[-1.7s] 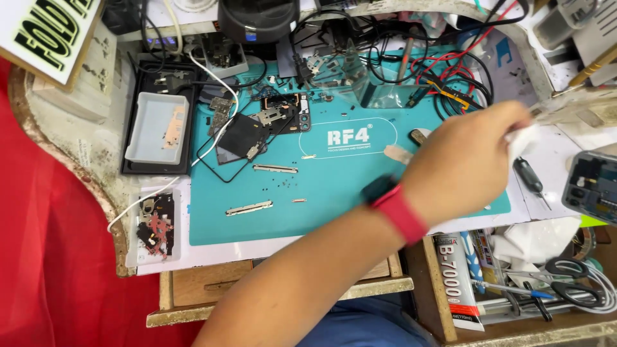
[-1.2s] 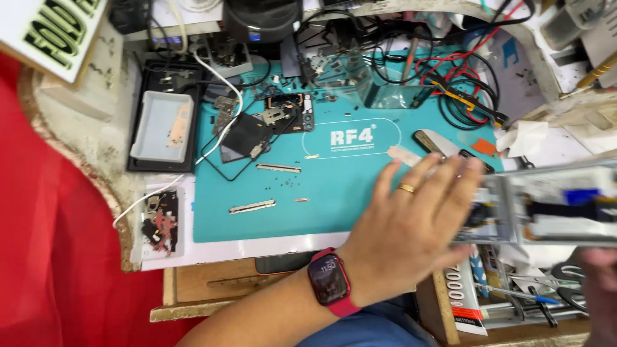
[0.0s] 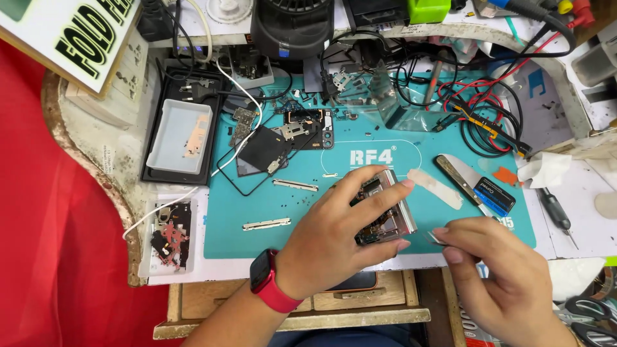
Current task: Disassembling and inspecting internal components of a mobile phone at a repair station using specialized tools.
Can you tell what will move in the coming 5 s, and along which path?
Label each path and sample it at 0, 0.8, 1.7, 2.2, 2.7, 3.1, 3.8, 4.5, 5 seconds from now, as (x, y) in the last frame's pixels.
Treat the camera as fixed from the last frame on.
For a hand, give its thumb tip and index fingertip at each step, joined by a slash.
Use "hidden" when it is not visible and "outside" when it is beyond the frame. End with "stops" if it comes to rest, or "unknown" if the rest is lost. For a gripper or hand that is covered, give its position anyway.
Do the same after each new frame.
foldable phone frame: (383, 209) (391, 221) (381, 205) (365, 197) (370, 197) (373, 193) (366, 195) stops
metal tweezers: (439, 240) (429, 238) (447, 207) (485, 243) (497, 263) (510, 306) outside (396, 324) (400, 326)
wooden drawer of tools: (569, 313) (569, 313) (569, 313) (569, 313) (569, 313) (569, 313) (564, 305) (541, 291) (541, 291)
left hand: (403, 242)/(408, 187) (412, 248)/(399, 180) (400, 227)/(382, 168) (389, 214)/(365, 155) (395, 218)/(372, 160) (398, 215)/(372, 154) (388, 215)/(365, 156) (390, 216)/(367, 158) (391, 217)/(369, 159)
right hand: (455, 249)/(441, 236) (456, 244)/(441, 232) (457, 219)/(452, 210) (466, 239)/(464, 239) (475, 257)/(466, 253) outside (502, 336)/outside (399, 334)/(402, 332) (399, 336)/(407, 332)

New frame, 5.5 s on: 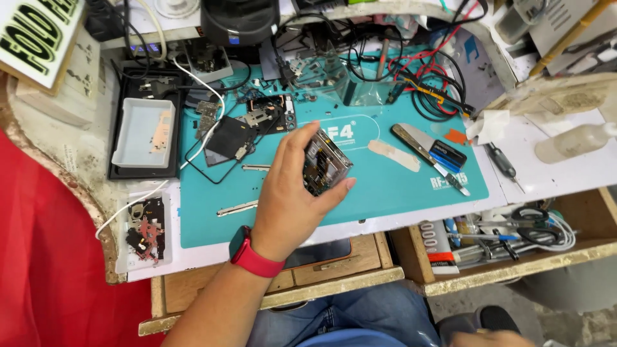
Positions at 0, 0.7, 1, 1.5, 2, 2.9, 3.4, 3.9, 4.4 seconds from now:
foldable phone frame: (326, 164) (342, 172) (346, 175) (329, 158) (355, 173) (343, 161) (334, 161) stops
metal tweezers: hidden hidden hidden (391, 203) (395, 164) (383, 180) (372, 189) (359, 189) (361, 191)
left hand: (351, 179)/(319, 126) (357, 199)/(341, 128) (353, 202)/(349, 137) (333, 163)/(312, 114) (353, 195)/(342, 128) (308, 164)/(335, 115) (290, 139)/(339, 122) (305, 141)/(343, 121) (313, 144)/(345, 125)
right hand: (481, 334)/(479, 343) (400, 117)/(393, 113) (425, 122)/(412, 105) (363, 206)/(364, 181) (375, 175)/(364, 165) (370, 181)/(357, 182) (366, 187)/(353, 165) (357, 188)/(344, 162) (358, 190)/(346, 166)

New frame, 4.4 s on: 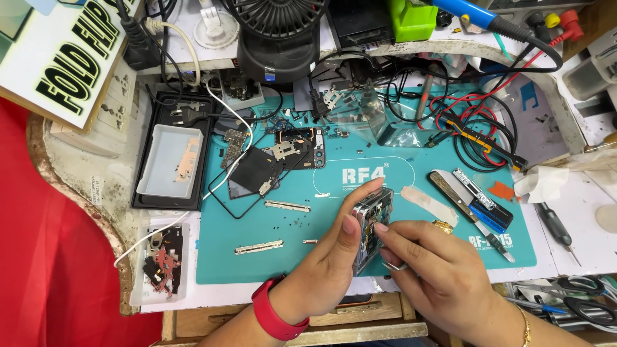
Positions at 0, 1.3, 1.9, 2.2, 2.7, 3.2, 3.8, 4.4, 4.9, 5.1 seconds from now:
foldable phone frame: (371, 228) (374, 236) (376, 233) (386, 239) (359, 202) (375, 223) (389, 235) (389, 234) (389, 224) (387, 220)
metal tweezers: (394, 265) (399, 261) (409, 251) (421, 253) (440, 258) (495, 186) (520, 211) stops
left hand: (347, 219)/(381, 181) (350, 209)/(391, 188) (358, 224)/(384, 188) (372, 234)/(398, 196) (359, 237)/(350, 163) (392, 255)/(366, 187) (402, 261)/(384, 202) (399, 260)/(383, 201) (394, 258)/(373, 200) (402, 278)/(368, 215)
right hand: (389, 253)/(378, 228) (398, 249)/(385, 226) (395, 248)/(388, 229) (400, 247)/(401, 241) (423, 262)/(420, 241) (493, 192)/(489, 179) (444, 240)/(436, 195) (417, 265)/(413, 207) (431, 243)/(419, 198) (434, 224)/(424, 190)

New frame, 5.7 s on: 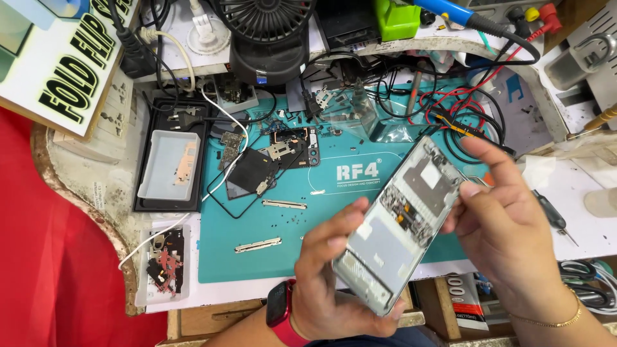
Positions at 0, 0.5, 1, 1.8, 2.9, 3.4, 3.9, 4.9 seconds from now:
foldable phone frame: (400, 222) (395, 215) (360, 234) (355, 225) (348, 220) (353, 223) (353, 228) (353, 217)
metal tweezers: (501, 200) (501, 200) (501, 200) (514, 188) (384, 222) (380, 228) (383, 236) (384, 237)
left hand: (401, 313)/(340, 242) (378, 260)/(363, 180) (328, 192)/(397, 203) (326, 189)/(381, 183) (310, 194)/(360, 173) (318, 195)/(354, 163) (319, 193)/(386, 211) (318, 229)/(350, 168)
right hand: (466, 186)/(465, 144) (454, 173)/(462, 135) (407, 180)/(425, 155) (530, 206)/(523, 185) (401, 230)/(391, 222) (393, 235)/(383, 238) (392, 236)/(388, 247) (397, 238)/(392, 247)

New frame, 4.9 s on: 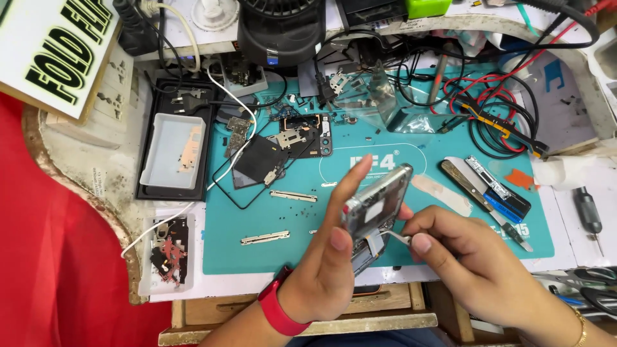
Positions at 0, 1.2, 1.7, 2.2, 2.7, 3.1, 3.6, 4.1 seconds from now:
foldable phone frame: (374, 220) (353, 219) (368, 232) (358, 230) (362, 226) (361, 230) (353, 217) (351, 215)
metal tweezers: (402, 238) (403, 231) (395, 247) (394, 249) (391, 241) (396, 253) (403, 237) (401, 236)
left hand: (336, 235)/(369, 162) (306, 193)/(378, 177) (324, 200)/(399, 206) (313, 209)/(385, 196) (331, 234)/(363, 165) (325, 213)/(360, 159) (368, 211)/(351, 152) (365, 210)/(347, 151)
right hand: (417, 239)/(409, 249) (419, 236)/(409, 225) (410, 249)/(403, 253) (415, 250)/(404, 244) (407, 249)/(395, 246) (411, 255)/(405, 264) (419, 240)/(406, 238) (413, 246)/(404, 233)

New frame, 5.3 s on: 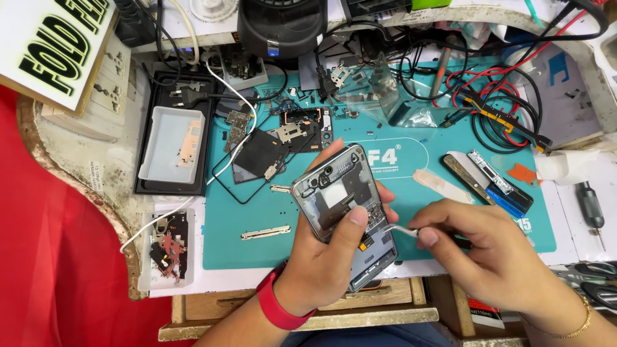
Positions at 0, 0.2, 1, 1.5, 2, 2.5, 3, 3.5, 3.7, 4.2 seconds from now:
foldable phone frame: (347, 212) (353, 212) (329, 239) (371, 260) (361, 250) (359, 232) (393, 234) (390, 237) (384, 241) (326, 203)
metal tweezers: (406, 231) (405, 236) (445, 233) (420, 293) (413, 255) (474, 256) (422, 269) (420, 268) (436, 271) (544, 326)
left hand: (362, 209)/(344, 145) (369, 219)/(350, 150) (313, 306)/(308, 177) (385, 327)/(341, 198) (349, 333)/(347, 189) (302, 218)/(358, 140) (371, 260)/(408, 175) (367, 260)/(407, 174) (353, 251)/(400, 169) (258, 183)/(362, 156)
right hand: (424, 233)/(414, 236) (421, 235)/(410, 237) (428, 256)/(420, 232) (392, 270)/(402, 249) (396, 274)/(406, 263) (440, 261)/(424, 253) (412, 255)/(407, 245) (416, 247)/(410, 243) (426, 250)/(422, 249) (512, 327)/(515, 321)

